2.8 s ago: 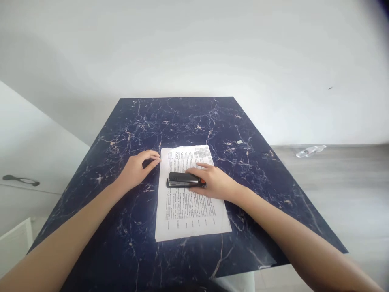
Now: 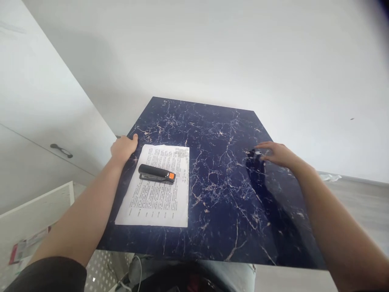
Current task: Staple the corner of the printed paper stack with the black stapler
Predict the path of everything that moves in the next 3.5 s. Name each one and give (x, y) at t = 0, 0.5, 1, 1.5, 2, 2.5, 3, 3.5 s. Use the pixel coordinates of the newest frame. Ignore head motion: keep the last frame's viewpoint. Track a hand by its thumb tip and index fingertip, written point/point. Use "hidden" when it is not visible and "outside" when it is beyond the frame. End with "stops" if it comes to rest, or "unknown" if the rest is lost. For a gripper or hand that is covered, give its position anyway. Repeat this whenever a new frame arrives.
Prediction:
black stapler: (157, 174) (157, 174) (157, 174) (158, 174) (197, 185) (241, 161) (237, 162) (234, 162)
printed paper stack: (157, 187) (157, 187) (157, 187) (157, 187) (202, 198) (202, 196) (200, 189) (198, 191)
small strip of staples: (258, 152) (196, 140) (162, 133) stops
left hand: (137, 136)/(127, 142) (137, 136)/(128, 142) (137, 136)/(127, 142) (137, 136)/(127, 142) (138, 132)/(131, 130) (188, 157)/(189, 153) (188, 152)/(187, 153) (188, 152)/(191, 152)
right hand: (260, 156)/(252, 149) (198, 140)/(198, 138) (156, 133)/(159, 135) (162, 181)/(165, 176) (199, 192)/(196, 183) (242, 162)/(235, 155) (236, 163)/(230, 156) (232, 164)/(226, 155)

